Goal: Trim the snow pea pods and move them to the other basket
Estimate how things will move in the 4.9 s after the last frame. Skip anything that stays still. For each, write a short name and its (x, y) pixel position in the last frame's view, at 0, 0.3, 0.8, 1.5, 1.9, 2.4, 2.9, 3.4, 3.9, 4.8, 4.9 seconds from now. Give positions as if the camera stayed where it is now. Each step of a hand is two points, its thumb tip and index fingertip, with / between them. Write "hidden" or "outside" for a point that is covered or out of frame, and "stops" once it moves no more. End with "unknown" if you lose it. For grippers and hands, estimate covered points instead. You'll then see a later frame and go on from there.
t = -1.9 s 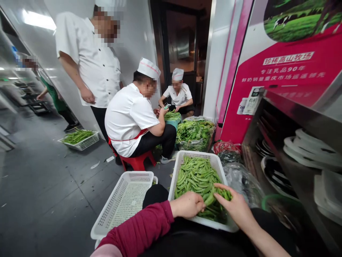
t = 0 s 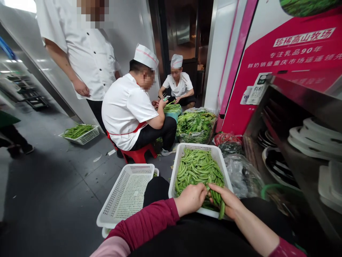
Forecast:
bunch of green snow pea pods: (217, 199) (218, 200) (217, 201) (221, 211) (224, 211) (217, 209) (214, 166) (133, 189) stops
left hand: (206, 192)/(206, 194) (204, 193)/(204, 191) (203, 197)/(202, 196) (190, 178)/(194, 180) (203, 201)/(203, 196) (201, 213)/(198, 214) (198, 206)/(196, 208) (189, 195)/(187, 207) (186, 188)/(188, 190) (203, 185)/(206, 192) (203, 185)/(204, 192)
right hand: (208, 185)/(209, 186) (208, 184)/(210, 186) (207, 185)/(210, 189) (209, 199)/(209, 200) (211, 202)/(210, 202) (211, 217)/(207, 209) (197, 162)/(195, 160) (137, 167)/(141, 164) (214, 193)/(209, 191) (210, 187)/(209, 187) (210, 187)/(209, 187)

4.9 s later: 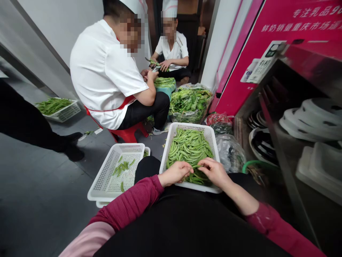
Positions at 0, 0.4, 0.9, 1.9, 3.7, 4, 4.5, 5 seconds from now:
bunch of green snow pea pods: (196, 167) (208, 161) (209, 160) (210, 159) (196, 185) (225, 157) (212, 167) (199, 177)
left hand: (193, 167)/(194, 173) (187, 171)/(188, 175) (195, 173)/(192, 178) (186, 170)/(190, 172) (195, 189)/(191, 189) (185, 171)/(186, 174) (184, 166)/(184, 171) (193, 175)/(191, 180)
right hand: (199, 168)/(198, 167) (205, 160)/(205, 158) (199, 169)/(197, 161) (205, 160)/(205, 161) (196, 193)/(201, 198) (230, 151)/(220, 148) (201, 175)/(201, 174) (202, 178)/(193, 175)

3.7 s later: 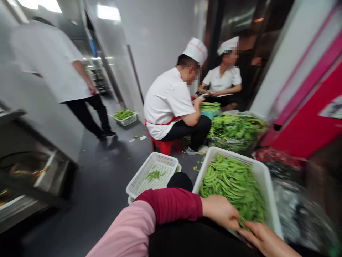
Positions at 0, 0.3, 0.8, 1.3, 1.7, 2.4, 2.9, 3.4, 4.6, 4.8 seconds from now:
bunch of green snow pea pods: (243, 224) (294, 206) (269, 211) (248, 216) (250, 212) (254, 206) (272, 218) (255, 199) (268, 212) (270, 216)
left hand: (241, 228)/(235, 226) (229, 201)/(229, 204) (227, 195)/(226, 201) (240, 210)/(236, 214) (239, 208)/(232, 208) (240, 208)/(239, 217) (232, 204)/(228, 209) (228, 199)/(234, 203) (238, 205)/(243, 212) (240, 213)/(239, 221)
right hand: (242, 233)/(248, 245) (304, 201)/(286, 191) (248, 218)/(249, 217) (252, 219)/(238, 210) (257, 211)/(246, 201) (264, 206)/(254, 195) (278, 204)/(276, 211) (249, 196)/(248, 195) (259, 204)/(258, 202) (260, 210)/(259, 202)

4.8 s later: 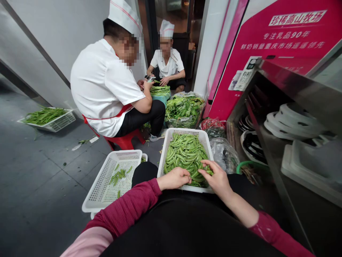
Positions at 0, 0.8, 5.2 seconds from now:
left hand: (190, 179)/(191, 185) (179, 174)/(182, 173) (156, 192)/(157, 203)
right hand: (201, 169)/(201, 163) (195, 160)/(193, 161) (195, 177)/(197, 175)

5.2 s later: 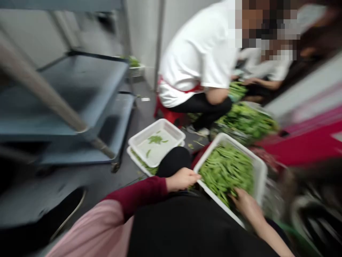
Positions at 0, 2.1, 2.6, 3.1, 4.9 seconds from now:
bunch of green snow pea pods: hidden hidden hidden (291, 199) (300, 203)
left hand: (203, 177)/(197, 185) (238, 193)/(236, 191) unknown

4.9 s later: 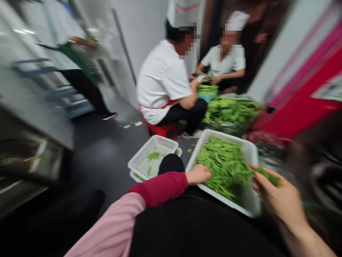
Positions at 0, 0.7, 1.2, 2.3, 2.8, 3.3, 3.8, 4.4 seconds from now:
bunch of green snow pea pods: (267, 176) (233, 181) (267, 177) (239, 193) (251, 200) (231, 186) (231, 184) (232, 181)
left hand: (212, 178)/(213, 184) (225, 180)/(220, 182) (209, 168)/(214, 171) (224, 185)/(222, 188) (224, 171)/(229, 168) (220, 186)/(216, 187) (215, 171)/(211, 178) (222, 176)/(221, 182)
right hand: (256, 177)/(253, 171) (236, 183)/(232, 180) (254, 176)/(256, 174) (230, 178)/(231, 183) (242, 188)/(238, 190) (227, 193)/(226, 187) (227, 162)/(234, 163) (232, 183)/(224, 179)

